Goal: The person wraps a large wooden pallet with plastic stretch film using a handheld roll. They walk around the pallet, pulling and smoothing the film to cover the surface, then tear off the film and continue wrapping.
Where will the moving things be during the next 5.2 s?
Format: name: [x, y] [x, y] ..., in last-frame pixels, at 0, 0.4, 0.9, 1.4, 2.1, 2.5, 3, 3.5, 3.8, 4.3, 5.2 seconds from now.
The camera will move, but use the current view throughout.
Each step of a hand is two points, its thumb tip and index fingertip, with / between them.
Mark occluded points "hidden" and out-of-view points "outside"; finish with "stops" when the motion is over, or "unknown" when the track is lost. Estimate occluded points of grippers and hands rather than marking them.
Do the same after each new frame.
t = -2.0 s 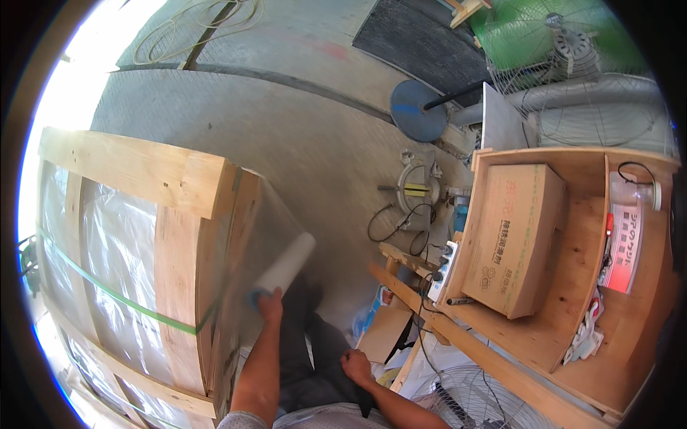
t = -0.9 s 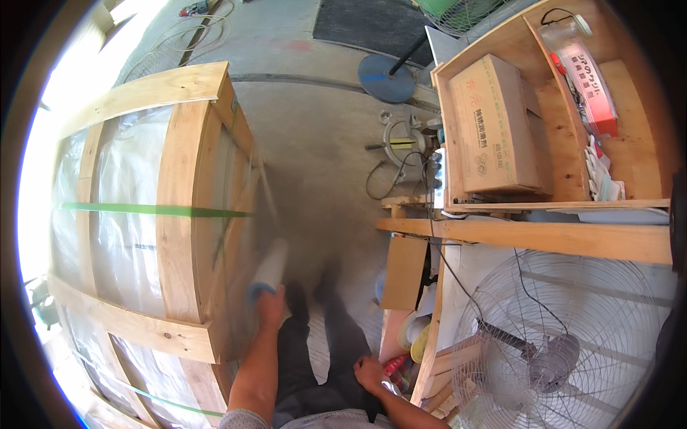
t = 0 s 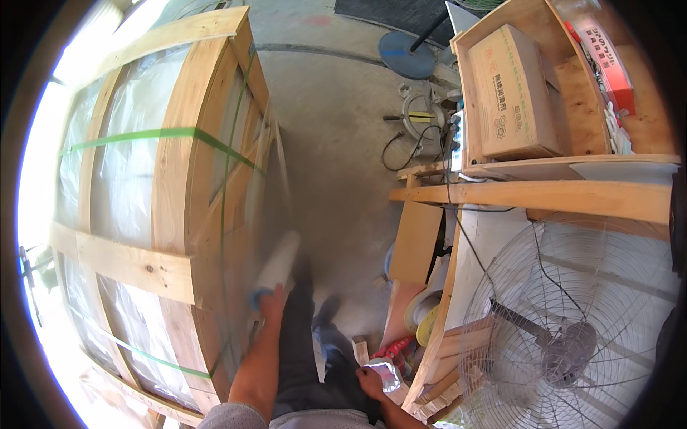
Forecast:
stretch film roll with blue end cap: [276, 269] [282, 280] [279, 303] [273, 307] [273, 332] [273, 346] [262, 352] [252, 355] [242, 356] [231, 357] [206, 356]
left hand: [280, 286]/[274, 296] [289, 313]/[279, 317] [283, 328]/[278, 328] [274, 321]/[267, 324] [272, 342]/[261, 344] [274, 371]/[266, 369] [263, 376]/[251, 372] [241, 378]/[232, 374] [236, 377]/[225, 370] [217, 378]/[208, 372] [191, 363]/[181, 356]
right hand: [358, 370]/[359, 370] [368, 374]/[369, 372] [361, 389]/[362, 388] [341, 401]/[342, 400] [326, 417]/[326, 416] [323, 423]/[323, 421] [293, 426]/[292, 426] [265, 426]/[264, 424] outside/[259, 428] [234, 424]/[234, 423] [188, 415]/[188, 413]

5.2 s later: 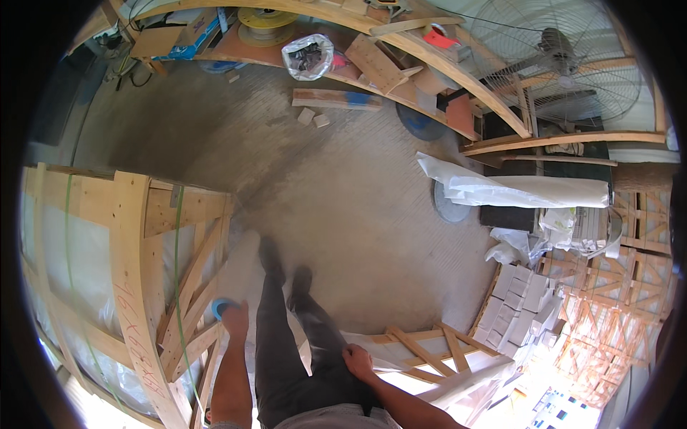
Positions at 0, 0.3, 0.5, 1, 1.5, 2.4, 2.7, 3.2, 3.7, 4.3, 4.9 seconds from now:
stretch film roll with blue end cap: [238, 276] [240, 296] [241, 301] [234, 304] [235, 335] [232, 362] [227, 364] [219, 367] [217, 373] [212, 374] [181, 366]
large white plastic cover sheet: [464, 393] [464, 393] [464, 393] outside outside outside outside outside [358, 369] stops
left hand: [246, 301]/[239, 313] [246, 327]/[244, 330] [241, 334]/[240, 336] [233, 324]/[226, 329] [242, 362]/[235, 361] [234, 388]/[226, 387] [227, 391]/[216, 388] [211, 392]/[203, 390] [208, 394]/[203, 392] [204, 386]/[195, 381] [174, 376]/[166, 371]
right hand: [344, 350]/[346, 349] [362, 364]/[363, 361] [389, 381]/[390, 379] [384, 399]/[384, 397] [385, 397]/[383, 396] [389, 393]/[388, 391] [390, 394]/[388, 390] [394, 391]/[393, 385] outside/[333, 428] outside outside

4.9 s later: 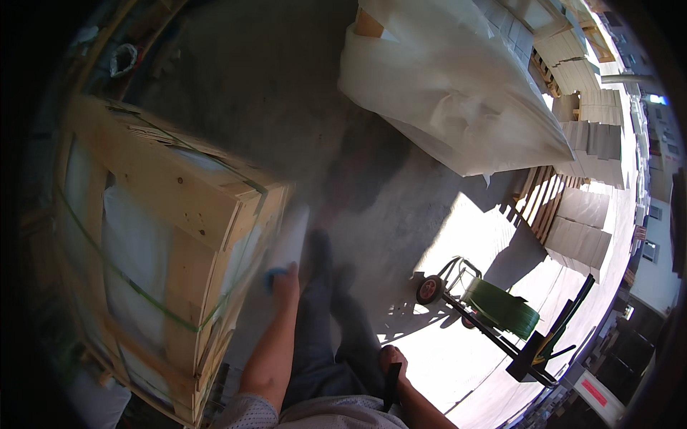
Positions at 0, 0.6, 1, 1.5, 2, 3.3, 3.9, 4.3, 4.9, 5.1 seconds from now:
stretch film roll with blue end cap: [288, 246] [290, 273] [288, 288] [270, 312] [270, 323] [251, 350] [247, 355] [244, 365] [233, 364] [223, 364]
left hand: [295, 266]/[290, 276] [298, 301]/[288, 305] [289, 307]/[281, 310] [273, 337]/[262, 336] [268, 343]/[259, 341] [249, 370]/[242, 368] [244, 366]/[237, 363] [240, 381]/[233, 377] [221, 380]/[213, 376] [210, 379]/[205, 375]
right hand: [386, 349]/[383, 355] [373, 381]/[373, 383] [353, 392]/[354, 393] [325, 406]/[326, 406] [316, 417]/[317, 416] [283, 425]/[285, 426] [264, 428]/[264, 427] [254, 428]/[254, 428] [229, 420]/[229, 420] [219, 418]/[220, 418]

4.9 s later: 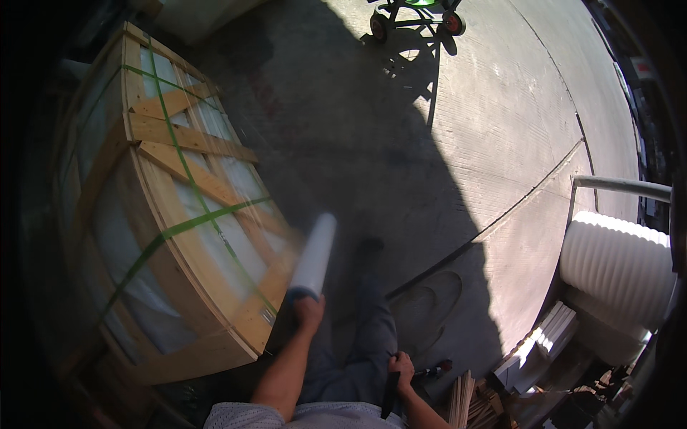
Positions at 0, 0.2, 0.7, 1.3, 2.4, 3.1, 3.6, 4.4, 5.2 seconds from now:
stretch film roll with blue end cap: [313, 257] [307, 273] [304, 279] [293, 296] [259, 315] [245, 331] [236, 334] [213, 333] [205, 335]
left hand: [322, 296]/[312, 303] [313, 313]/[304, 314] [310, 295]/[299, 303] [289, 325]/[276, 321] [251, 329]/[240, 329] [240, 351]/[231, 344] [225, 352]/[216, 347] [206, 343]/[196, 336] [195, 340]/[188, 331]
right hand: [394, 356]/[397, 357] [381, 367]/[384, 367] [355, 385]/[356, 385] [339, 397]/[340, 396] [268, 410]/[269, 409] [265, 414]/[267, 412] [240, 408]/[241, 407] [186, 390]/[185, 388] [158, 372]/[158, 370]

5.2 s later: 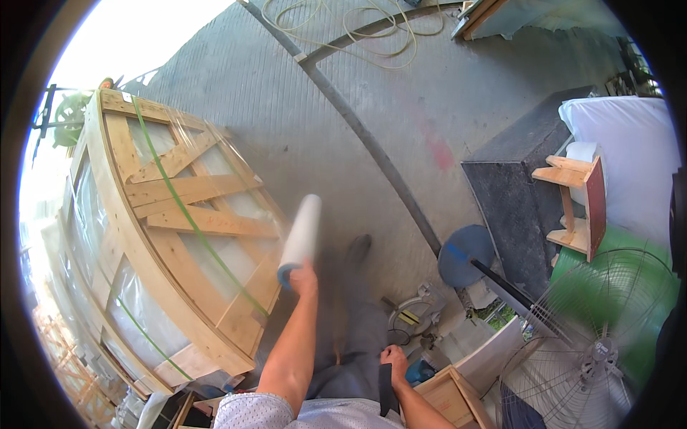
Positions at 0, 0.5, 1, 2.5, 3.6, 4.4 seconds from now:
stretch film roll with blue end cap: [301, 239] [307, 266] [304, 277] [272, 317] [251, 335] [245, 334]
left hand: [307, 258]/[302, 269] [314, 306]/[302, 305] [307, 308]/[295, 313] [268, 341]/[256, 336] [242, 354]/[230, 347] [222, 354]/[216, 345]
right hand: [386, 351]/[387, 351] [367, 366]/[368, 367] [354, 378]/[355, 378] [279, 399]/[279, 399] [252, 402]/[252, 402] [290, 323]/[290, 324]

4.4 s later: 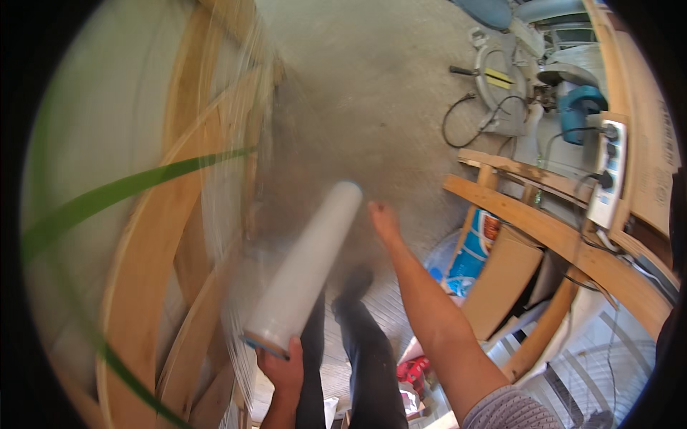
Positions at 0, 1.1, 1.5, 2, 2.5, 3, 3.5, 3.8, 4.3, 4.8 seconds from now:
stretch film roll with blue end cap: [308, 266] [336, 416] outside outside outside outside outside outside outside outside
left hand: [295, 339]/[275, 331] outside outside outside outside outside outside outside outside outside
right hand: [372, 202]/[375, 207] [435, 327]/[419, 323] [462, 355]/[442, 349] [480, 368]/[465, 356] [436, 401]/[423, 392] [392, 409]/[382, 402] [347, 424]/[333, 424] [316, 428]/[305, 422] outside/[276, 422] outside

